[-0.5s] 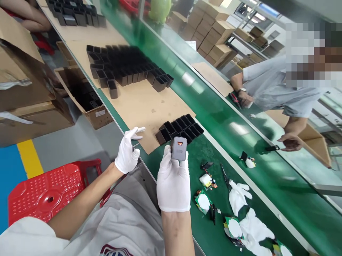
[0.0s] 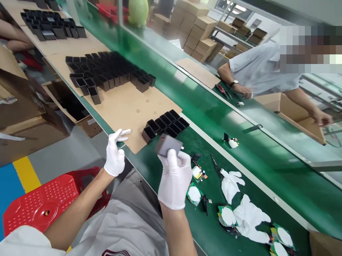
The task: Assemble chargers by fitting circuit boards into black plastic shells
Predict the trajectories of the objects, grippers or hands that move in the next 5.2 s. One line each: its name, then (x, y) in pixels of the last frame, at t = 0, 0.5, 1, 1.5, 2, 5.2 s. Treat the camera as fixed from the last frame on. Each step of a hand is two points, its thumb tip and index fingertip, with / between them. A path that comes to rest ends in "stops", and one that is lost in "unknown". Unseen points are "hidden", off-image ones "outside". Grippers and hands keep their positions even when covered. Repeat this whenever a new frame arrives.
assembled black charger: (169, 146) (129, 136) (207, 153) (242, 146) (241, 134) (241, 134)
circuit board with yellow and white components: (232, 142) (232, 142) (232, 142) (218, 130) (211, 123) (200, 105)
empty black plastic shell: (148, 134) (148, 134) (148, 134) (148, 134) (148, 134) (199, 183)
left hand: (121, 151)/(122, 130) (94, 139)/(95, 127) (195, 154)/(199, 142) (233, 142)/(229, 134) (210, 126)/(208, 118) (206, 187)/(196, 183)
right hand: (164, 150)/(168, 146) (125, 142)/(126, 136) (202, 151)/(206, 143) (244, 138)/(246, 139) (224, 149)/(224, 149) unknown

